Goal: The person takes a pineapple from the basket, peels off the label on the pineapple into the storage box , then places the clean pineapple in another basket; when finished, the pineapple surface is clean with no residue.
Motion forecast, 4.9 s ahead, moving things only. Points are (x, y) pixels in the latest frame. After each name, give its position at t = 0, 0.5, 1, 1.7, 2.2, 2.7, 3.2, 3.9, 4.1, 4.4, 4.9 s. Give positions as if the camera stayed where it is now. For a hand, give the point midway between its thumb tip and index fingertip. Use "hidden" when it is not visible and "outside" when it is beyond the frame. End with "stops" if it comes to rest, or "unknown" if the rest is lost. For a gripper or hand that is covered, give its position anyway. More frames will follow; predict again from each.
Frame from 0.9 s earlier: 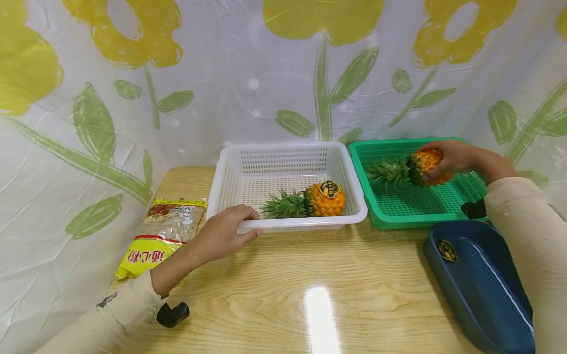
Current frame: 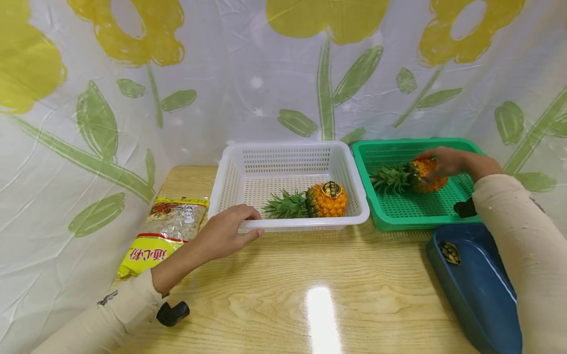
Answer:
left hand: (256, 226) (256, 226) (256, 226) (256, 225) (249, 215) (236, 208) (232, 203) (227, 201) stops
right hand: (407, 173) (410, 170) (410, 168) (412, 162) (395, 159) (367, 163) (340, 172) (314, 180) (310, 183) (308, 183) (306, 186)

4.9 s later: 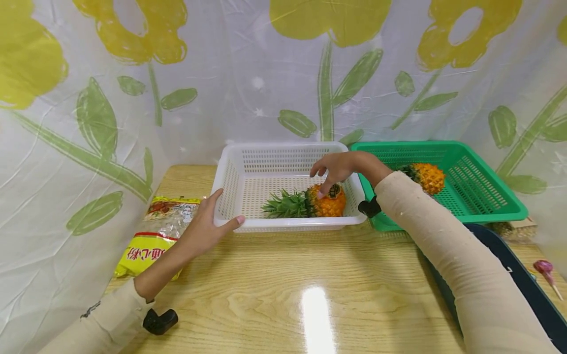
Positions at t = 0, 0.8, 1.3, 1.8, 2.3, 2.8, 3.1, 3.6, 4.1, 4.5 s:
larger pineapple: (314, 202) (314, 202) (314, 202) (313, 202) (313, 200) (314, 189) (316, 189) (323, 194) (333, 208) (338, 236)
round black and gold label: (333, 191) (333, 191) (333, 191) (333, 191) (335, 189) (335, 177) (339, 174) (345, 178) (357, 191) (365, 217)
right hand: (306, 186) (306, 196) (306, 196) (306, 197) (306, 192) (308, 181) (309, 180) (316, 185) (327, 198) (333, 225)

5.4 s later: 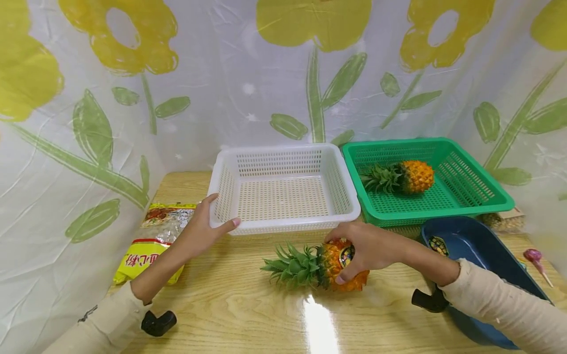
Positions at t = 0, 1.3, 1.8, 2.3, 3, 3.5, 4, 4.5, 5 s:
left hand: (223, 204) (226, 203) (275, 250) (290, 260) (298, 262) (294, 263) stops
right hand: (322, 258) (317, 255) (317, 254) (316, 255) (315, 254) (315, 254) (318, 251) (319, 248) (326, 245)

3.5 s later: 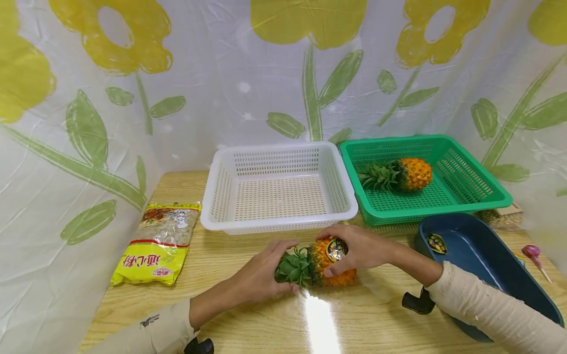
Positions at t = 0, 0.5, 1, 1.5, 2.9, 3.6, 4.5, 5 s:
round black and gold label: (337, 250) (337, 250) (337, 250) (338, 251) (338, 253) (340, 250) (363, 248) (390, 242)
right hand: (313, 253) (315, 250) (317, 247) (324, 244) (333, 244) (336, 246) (356, 240) (379, 232)

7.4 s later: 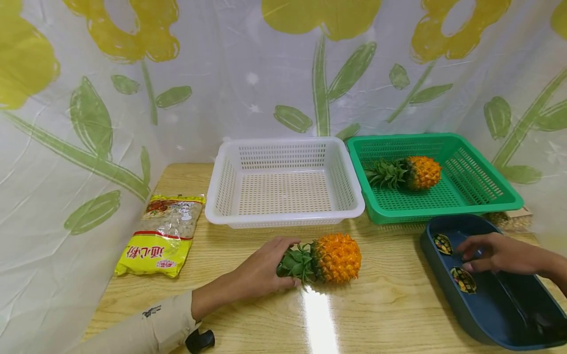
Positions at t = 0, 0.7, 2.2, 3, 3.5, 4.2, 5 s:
larger pineapple: (323, 260) (323, 259) (322, 258) (319, 260) (319, 261) (325, 263) (356, 259)
left hand: (295, 258) (294, 258) (294, 258) (293, 258) (294, 259) (295, 263) (283, 230)
right hand: (449, 257) (433, 240) (325, 248) (319, 256) (319, 257) (326, 259) (353, 254)

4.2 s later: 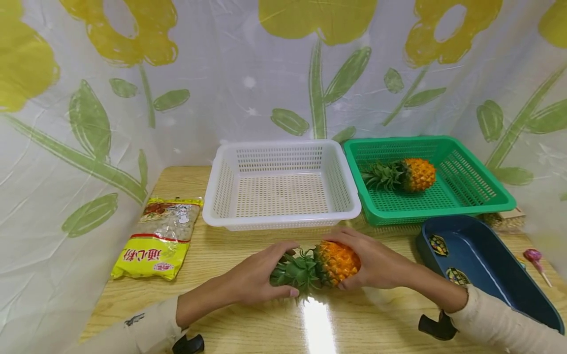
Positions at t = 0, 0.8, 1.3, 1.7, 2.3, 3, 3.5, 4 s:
larger pineapple: (322, 265) (352, 260) (369, 240) (377, 232) (395, 212) (412, 190) (425, 181) (434, 182)
left hand: (293, 264) (280, 232) (273, 221) (270, 221) stops
right hand: (323, 260) (350, 255) (367, 237) (375, 227) (392, 210) (408, 190) (419, 176) (429, 176)

